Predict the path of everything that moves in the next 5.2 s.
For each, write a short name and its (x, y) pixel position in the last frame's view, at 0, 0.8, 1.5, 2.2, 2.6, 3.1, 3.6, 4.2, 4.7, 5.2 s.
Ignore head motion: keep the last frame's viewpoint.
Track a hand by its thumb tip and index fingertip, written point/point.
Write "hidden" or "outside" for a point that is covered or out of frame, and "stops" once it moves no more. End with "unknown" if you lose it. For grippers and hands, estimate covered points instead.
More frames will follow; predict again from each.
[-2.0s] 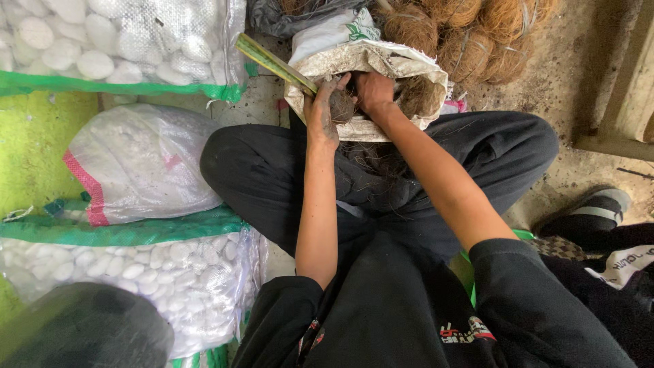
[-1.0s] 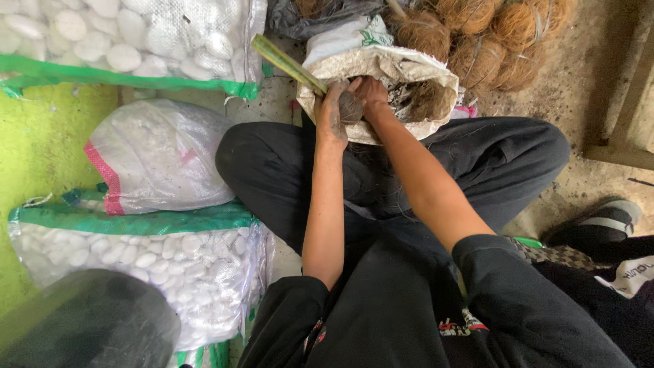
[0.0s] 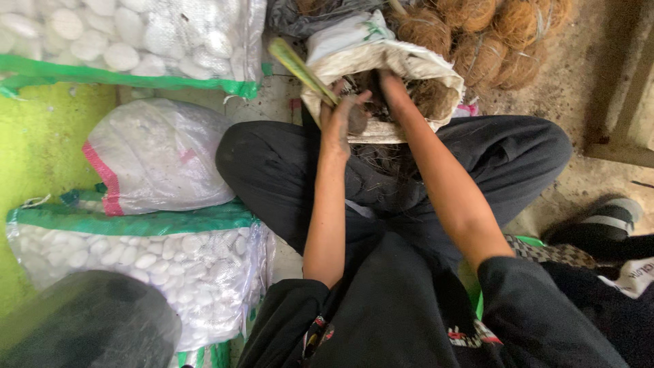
green plant stalk with soil root ball: (331, 98) (349, 94) (362, 91) (368, 95) (372, 99) (383, 87) (377, 89) (378, 88) (386, 101) (354, 104)
left hand: (356, 90)/(337, 76) (370, 88)/(368, 74) (374, 90)/(376, 79) (361, 83)/(375, 71) (356, 84)/(381, 84) (373, 84)/(386, 75) (385, 85)/(386, 84) (355, 82)/(375, 69) (367, 79)/(381, 69) (374, 82)/(377, 94)
right hand: (380, 45)/(366, 57) (410, 67)/(402, 89) (445, 74)/(413, 84) (438, 69)/(417, 102) (424, 80)/(411, 66) (385, 87)/(410, 56) (436, 93)/(427, 59) (398, 77)/(381, 85) (410, 85)/(376, 104) (396, 94)/(414, 75)

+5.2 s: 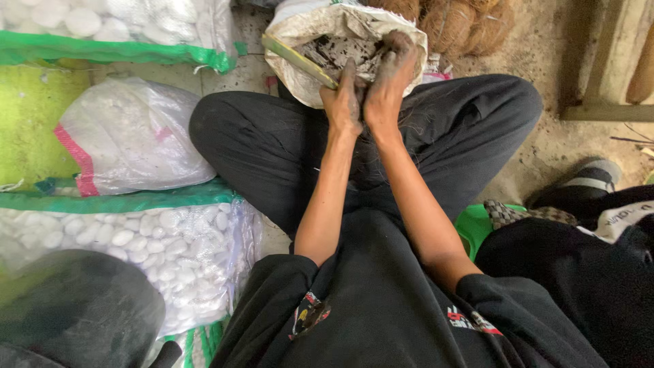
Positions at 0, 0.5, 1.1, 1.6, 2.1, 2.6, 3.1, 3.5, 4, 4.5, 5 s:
green plant stalk with soil root ball: (333, 85) (332, 86) (331, 108) (341, 112) (337, 105) (334, 120) (339, 113) (333, 119) (337, 112) (338, 134) (335, 122)
left hand: (352, 63)/(356, 75) (345, 69)/(352, 58) (350, 89)/(357, 91) (353, 89)/(352, 61) (355, 88)/(361, 100) (346, 94)/(348, 71) (354, 92)/(363, 103) (346, 94)/(343, 77) (357, 87)/(369, 91) (353, 107)/(343, 86) (353, 103)/(369, 100)
right hand: (373, 70)/(389, 50) (369, 64)/(363, 90) (392, 97)/(376, 56) (369, 93)/(361, 101) (383, 110)/(388, 71) (368, 100)/(364, 101) (409, 100)/(391, 62) (361, 106)/(360, 105) (381, 103)/(382, 76) (370, 99)/(360, 116) (366, 119)/(356, 98)

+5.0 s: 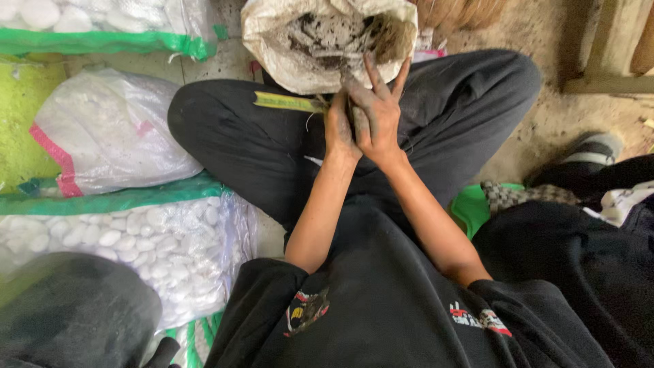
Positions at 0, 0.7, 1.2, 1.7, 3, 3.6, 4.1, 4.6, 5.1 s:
green plant stalk with soil root ball: (325, 106) (329, 109) (327, 124) (331, 113) (323, 133) (324, 131) (337, 142) (326, 127) (322, 143)
left hand: (342, 85)/(359, 81) (338, 80)/(355, 68) (335, 99)/(343, 87) (323, 90)/(355, 73) (328, 110)/(345, 120) (331, 108)/(352, 97) (349, 106)/(355, 95) (337, 104)/(357, 100) (337, 120)/(329, 95)
right hand: (356, 102)/(344, 80) (369, 89)/(362, 93) (387, 89)/(359, 68) (366, 96)/(360, 97) (363, 125)/(357, 91) (357, 116)/(353, 115) (390, 101)/(363, 93) (359, 126)/(350, 104) (361, 106)/(349, 115)

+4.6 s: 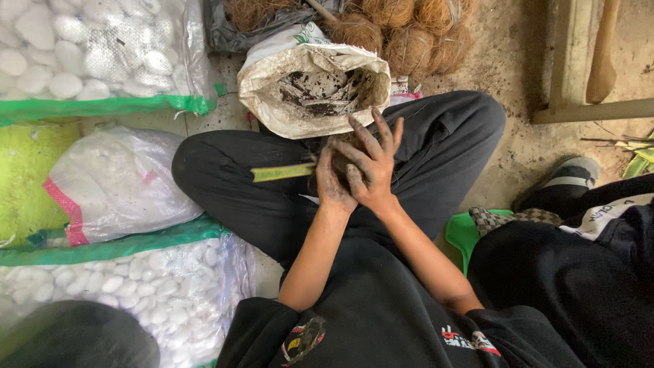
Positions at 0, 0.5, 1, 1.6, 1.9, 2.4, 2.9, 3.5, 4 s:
green plant stalk with soil root ball: (319, 167) (317, 181) (315, 170) (321, 177) (310, 169) (310, 175) (314, 171) (316, 179) (313, 174)
left hand: (329, 145)/(347, 141) (329, 160)/(320, 138) (325, 148)/(344, 137) (329, 150)/(330, 134) (321, 149)/(330, 138) (320, 158)/(307, 136) (322, 149)/(341, 144) (318, 153)/(321, 134) (325, 153)/(340, 170)
right hand: (349, 164)/(339, 145) (350, 146)/(340, 155) (350, 166)/(334, 141) (357, 145)/(349, 153) (344, 161)/(343, 139) (338, 162)/(332, 162) (340, 177)/(339, 146) (342, 171)/(339, 165) (363, 158)/(360, 129)

